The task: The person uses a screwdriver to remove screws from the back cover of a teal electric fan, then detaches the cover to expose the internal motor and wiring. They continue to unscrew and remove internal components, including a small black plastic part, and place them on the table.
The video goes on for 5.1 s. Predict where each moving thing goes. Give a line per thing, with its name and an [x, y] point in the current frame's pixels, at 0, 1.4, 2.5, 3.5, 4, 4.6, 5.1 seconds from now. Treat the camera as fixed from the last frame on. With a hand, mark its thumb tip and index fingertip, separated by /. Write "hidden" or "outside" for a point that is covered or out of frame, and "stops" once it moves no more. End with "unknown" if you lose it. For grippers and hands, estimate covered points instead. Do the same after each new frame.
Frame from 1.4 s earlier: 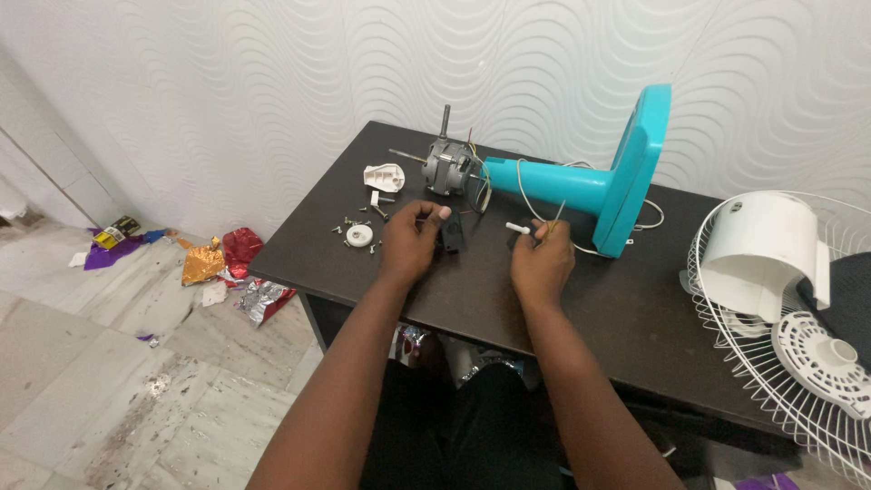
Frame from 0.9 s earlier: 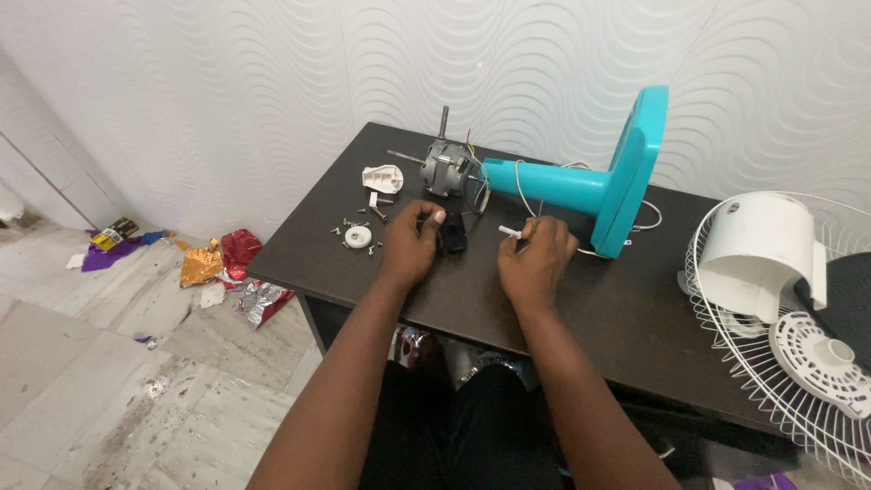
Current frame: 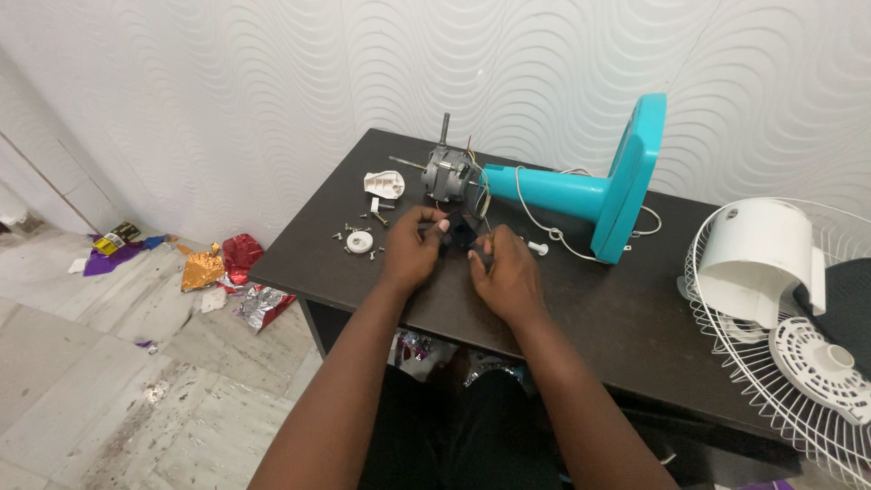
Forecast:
black plastic bracket: [461, 230] [463, 232] [447, 215] [431, 207] [440, 210] stops
yellow-handled screwdriver: [490, 237] [496, 231] [492, 246] [477, 255] [474, 258] [480, 263] [480, 263]
left hand: [445, 224]/[442, 220] [468, 251]/[452, 225] [450, 229]/[433, 212] [431, 217]/[420, 200] [433, 218]/[422, 199] [436, 220]/[426, 202] [437, 221]/[428, 204]
right hand: [472, 254]/[491, 249] [473, 255]/[494, 243] [478, 243]/[493, 247] [472, 260]/[477, 244] [472, 252]/[478, 236] [461, 185]/[485, 146] [452, 201]/[469, 135]

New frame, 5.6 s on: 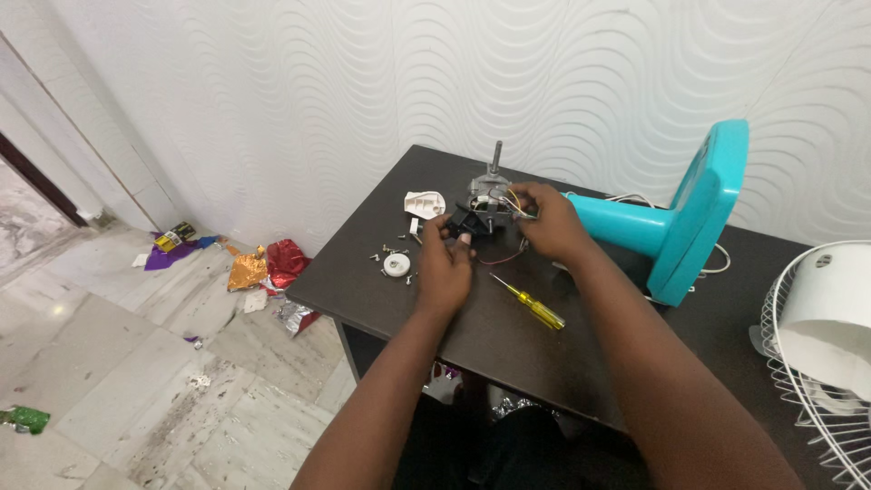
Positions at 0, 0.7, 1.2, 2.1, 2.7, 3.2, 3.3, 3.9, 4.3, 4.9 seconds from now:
black plastic bracket: [465, 222] [477, 235] [480, 231] [493, 236] [488, 234] [501, 231] [495, 229] [501, 233] [498, 237] [476, 222]
left hand: [464, 238]/[451, 218] [471, 245]/[462, 223] [474, 242]/[464, 233] [475, 241]/[476, 229] [485, 253]/[491, 241] [491, 259]/[502, 241] [487, 253]/[489, 239] [480, 245]/[477, 244] [482, 247]/[477, 248] [461, 231]/[454, 231]
right hand: [517, 221]/[513, 190] [544, 218]/[551, 171] [524, 244]/[521, 216] [509, 262]/[518, 224] [517, 256]/[546, 206] [516, 259]/[531, 231] [516, 256]/[534, 228] [513, 257]/[528, 230] [516, 253]/[529, 226] [507, 236]/[508, 201]

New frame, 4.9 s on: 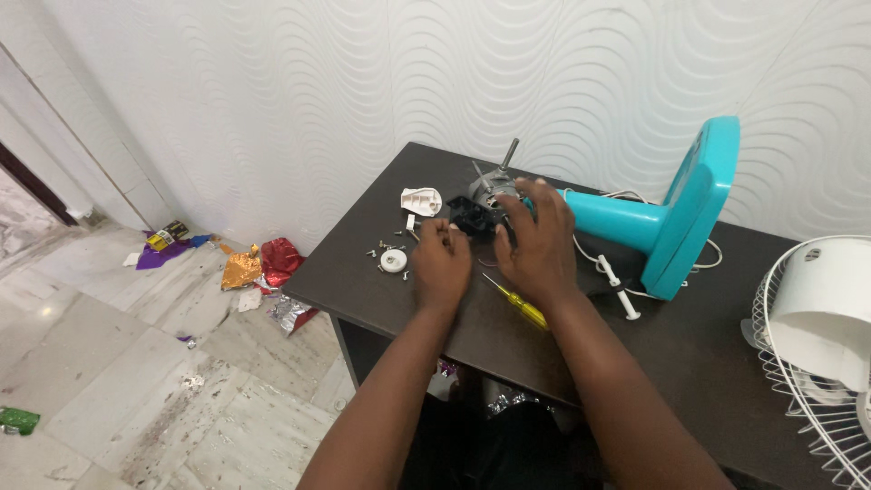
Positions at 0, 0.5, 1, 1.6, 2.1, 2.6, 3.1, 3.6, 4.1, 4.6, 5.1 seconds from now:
left hand: [456, 226]/[449, 227] [457, 227]/[451, 227] [460, 228]/[458, 231] [444, 221]/[447, 219] [455, 228]/[451, 229] [463, 226]/[458, 227] [485, 245]/[472, 234] [486, 244]/[468, 229] [487, 245]/[472, 229] [484, 243]/[470, 228] [477, 239]/[463, 227]
right hand: [501, 231]/[502, 196] [499, 232]/[479, 169] [501, 222]/[499, 186] [489, 225]/[516, 217] [493, 225]/[515, 219] [498, 225]/[516, 210] [493, 226]/[516, 197] stops

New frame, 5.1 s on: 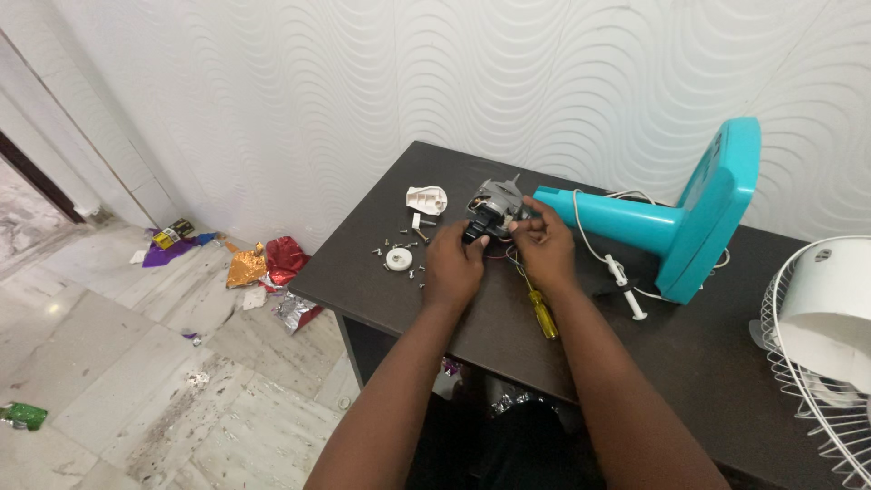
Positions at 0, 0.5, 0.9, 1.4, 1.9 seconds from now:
right hand: [510, 226]/[524, 200] [512, 226]/[524, 200] [510, 225]/[523, 199] [530, 221]/[532, 204] [535, 233]/[537, 217]

